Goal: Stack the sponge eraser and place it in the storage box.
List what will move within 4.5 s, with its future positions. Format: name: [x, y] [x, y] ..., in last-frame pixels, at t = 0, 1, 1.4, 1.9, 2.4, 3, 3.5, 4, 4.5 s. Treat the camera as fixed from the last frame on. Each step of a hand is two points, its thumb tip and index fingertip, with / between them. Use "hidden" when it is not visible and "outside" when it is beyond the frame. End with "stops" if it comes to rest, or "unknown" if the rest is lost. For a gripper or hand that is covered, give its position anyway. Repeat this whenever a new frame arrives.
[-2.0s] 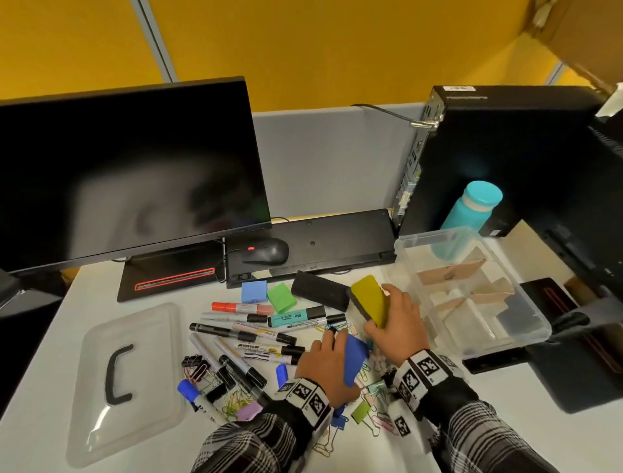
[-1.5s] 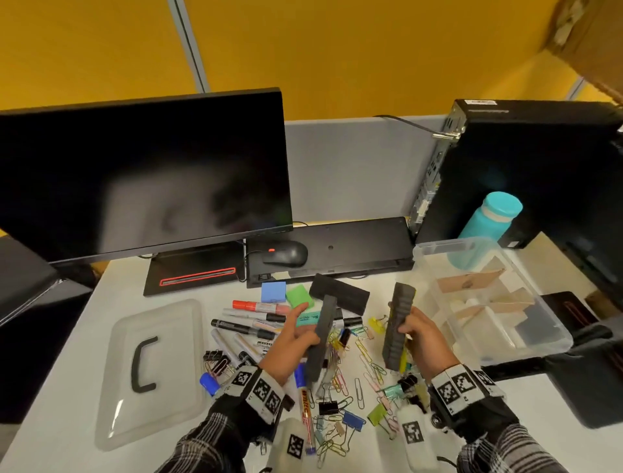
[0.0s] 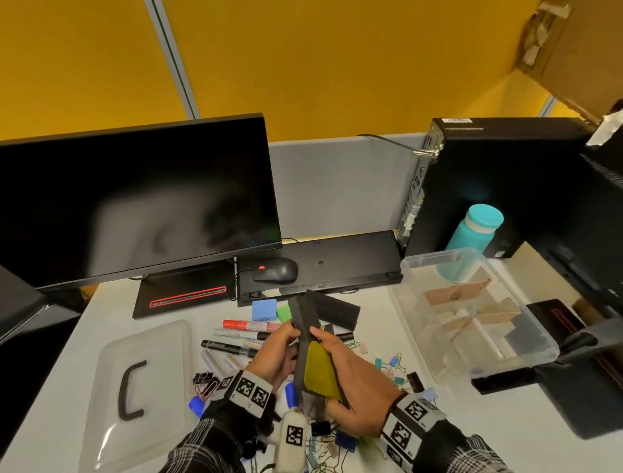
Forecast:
blue sponge eraser: [303, 327] [284, 339] [285, 331] [294, 316] [275, 306] [273, 315] [242, 324] [250, 321] [276, 325]
yellow sponge eraser: [321, 369] [351, 348] [328, 335] [317, 341] [302, 335] [297, 343] [270, 343] [274, 340] [287, 334]
black and pale pink sponge eraser: [333, 309] [333, 309] [333, 309] [333, 309] [333, 309] [333, 309] [321, 304] [317, 307] [291, 333]
yellow binder clip: hidden [339, 362] [316, 354] [318, 344] [320, 332] [324, 357] stops
left hand: [299, 332]/[312, 323] [277, 327]/[291, 327] [283, 304]/[299, 317] [310, 306]/[313, 304] [291, 296]/[296, 300] [287, 304]/[292, 307] [266, 317]/[268, 316] [270, 311]/[274, 311] [304, 337]/[289, 309]
right hand: [320, 396]/[314, 326] [348, 345]/[338, 323] [344, 321]/[327, 325] [324, 328]/[317, 338] [323, 363]/[304, 334] [332, 390]/[321, 386] [335, 322]/[338, 294] [324, 338]/[326, 307] [291, 363]/[288, 351]

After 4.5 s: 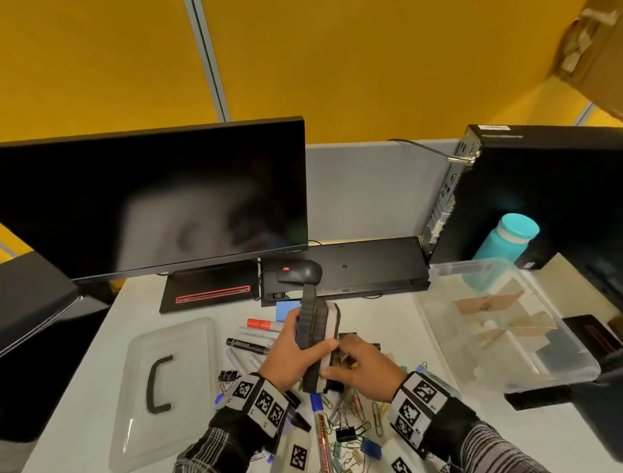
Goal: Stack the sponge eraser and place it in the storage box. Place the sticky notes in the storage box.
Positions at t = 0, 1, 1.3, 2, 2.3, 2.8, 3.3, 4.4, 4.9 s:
blue sponge eraser: [307, 327] [314, 339] [341, 340] [489, 275] [487, 287] [473, 295] hidden hidden hidden
yellow sponge eraser: [317, 336] [322, 311] [349, 313] [485, 265] [488, 278] [473, 290] hidden hidden hidden
black and pale pink sponge eraser: [331, 336] [319, 308] [351, 306] [494, 252] [496, 264] [480, 281] [467, 295] stops
left hand: [336, 340]/[319, 312] [302, 305]/[310, 306] [337, 309]/[333, 295] [473, 286]/[460, 246] [477, 296]/[467, 258] [470, 300]/[455, 284] [469, 302]/[438, 304] [289, 316]/[289, 299] [296, 316]/[294, 296]
right hand: [321, 366]/[318, 353] [328, 317]/[347, 301] [359, 333]/[370, 310] [503, 278]/[502, 236] [510, 288]/[506, 253] [488, 289]/[493, 265] [475, 288]/[477, 294] [325, 314]/[332, 306] [318, 325]/[323, 312]

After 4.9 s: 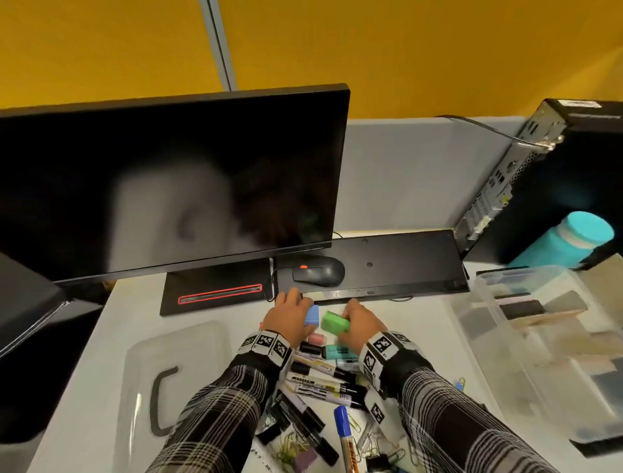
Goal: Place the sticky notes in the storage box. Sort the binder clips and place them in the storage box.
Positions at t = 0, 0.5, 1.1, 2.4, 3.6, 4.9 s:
blue sticky note pad: [311, 315] [309, 307] [358, 340] [533, 294] [528, 306] [528, 306]
green sticky note pad: [335, 323] [461, 262] hidden [505, 311] stops
black binder clip: [482, 466] [482, 466] [482, 466] [482, 466] [480, 464] [461, 422]
mint green binder clip: [452, 445] [452, 445] [452, 445] hidden hidden [418, 404]
left hand: [315, 323]/[312, 298] [313, 312]/[310, 298] [363, 347]/[359, 330] [533, 350]/[493, 298] [434, 472]/[467, 453] [422, 411]/[426, 391]
right hand: [341, 333]/[346, 318] [471, 265]/[473, 249] [514, 293]/[516, 286] [545, 296]/[558, 297] [496, 469]/[476, 445] [465, 430]/[470, 413]

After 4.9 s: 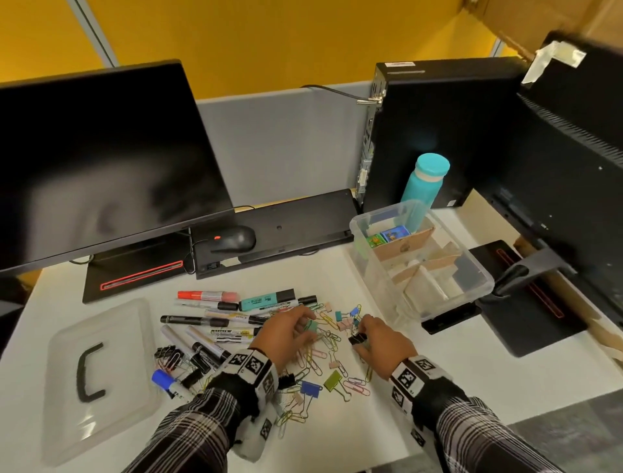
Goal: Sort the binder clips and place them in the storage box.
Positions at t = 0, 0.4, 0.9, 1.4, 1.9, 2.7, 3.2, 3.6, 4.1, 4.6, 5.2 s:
black binder clip: [358, 338] [355, 328] [356, 308] [344, 326] [324, 334] [320, 331] [332, 336] [342, 339] [347, 344] [353, 349] [360, 355]
mint green binder clip: [311, 326] [290, 321] [296, 321] [294, 317] [292, 311] [295, 314] [299, 301] hidden hidden hidden hidden
lime green binder clip: [333, 380] [333, 380] [333, 380] [333, 380] [333, 380] [333, 380] [333, 380] [333, 380] [330, 368] [340, 327] [357, 331]
blue binder clip: [311, 388] [311, 388] [311, 388] [311, 388] [311, 388] [311, 388] [311, 388] [311, 388] [311, 388] [309, 386] [311, 355]
left hand: [315, 330]/[318, 314] [294, 326]/[299, 315] [291, 316]/[292, 312] [288, 315]/[286, 312] [291, 307]/[283, 307] [295, 311]/[284, 312] [299, 299]/[291, 298] [266, 322]/[274, 320] [294, 328]/[280, 345] [324, 388]/[296, 386] [328, 358]/[308, 354]
right hand: [354, 340]/[360, 327] [360, 319]/[358, 328] [358, 315]/[349, 307] [333, 293]/[330, 317] [300, 305]/[301, 318] [306, 312]/[299, 326] [312, 321]/[326, 337] [328, 342]/[335, 346] [324, 380]/[333, 362] [337, 337]/[335, 321] [343, 330]/[334, 331]

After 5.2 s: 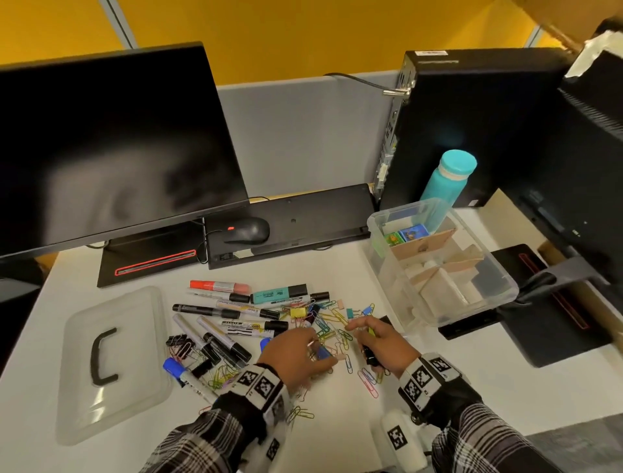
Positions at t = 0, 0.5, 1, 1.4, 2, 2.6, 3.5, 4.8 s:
black binder clip: [371, 356] [343, 347] [333, 351] hidden hidden [333, 342] [336, 350] hidden
lime green binder clip: [370, 332] [356, 324] [341, 315] [328, 308] [326, 313] hidden hidden hidden
blue binder clip: [322, 353] [308, 326] [304, 330] [305, 331] [307, 330] [302, 315] [290, 299] [300, 319]
left hand: [339, 358]/[319, 352] [314, 339]/[306, 317] [308, 344]/[305, 320] [308, 342]/[304, 319] [310, 344]/[307, 321] [303, 326]/[301, 317] [294, 305]/[287, 295] [303, 321]/[309, 318]
right hand: [355, 329]/[346, 330] [314, 312]/[316, 330] [310, 314]/[315, 336] [310, 307]/[313, 316] [314, 311]/[319, 321] [309, 313]/[312, 325] [309, 327]/[317, 335] [433, 273]/[429, 285]

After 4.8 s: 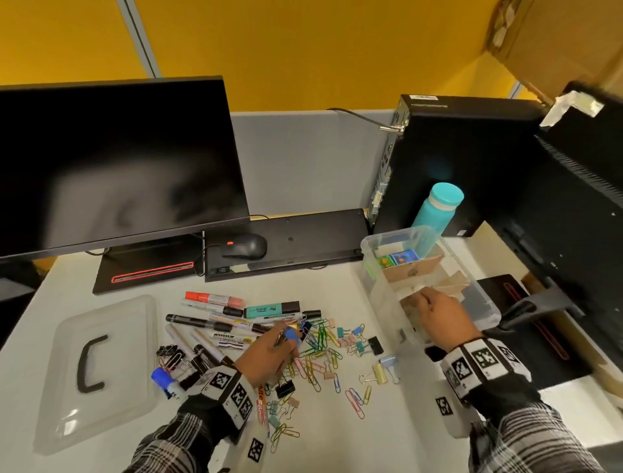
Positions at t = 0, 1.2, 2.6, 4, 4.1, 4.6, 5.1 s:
blue binder clip: [291, 335] [414, 330] stops
pink binder clips: hidden hidden [321, 320] [300, 331] [296, 328] [304, 331] [368, 315]
left hand: [293, 336]/[300, 334] [346, 328]/[353, 320] [317, 318]/[324, 324] [301, 335]/[301, 323] [298, 331]/[304, 317] [306, 332]/[313, 322] [366, 314]/[378, 302]
right hand: [421, 295]/[416, 307] [369, 358]/[362, 348] [363, 387]/[360, 374] [343, 355]/[340, 348] [340, 346]/[337, 338] [410, 314]/[412, 304] [461, 299]/[473, 279]

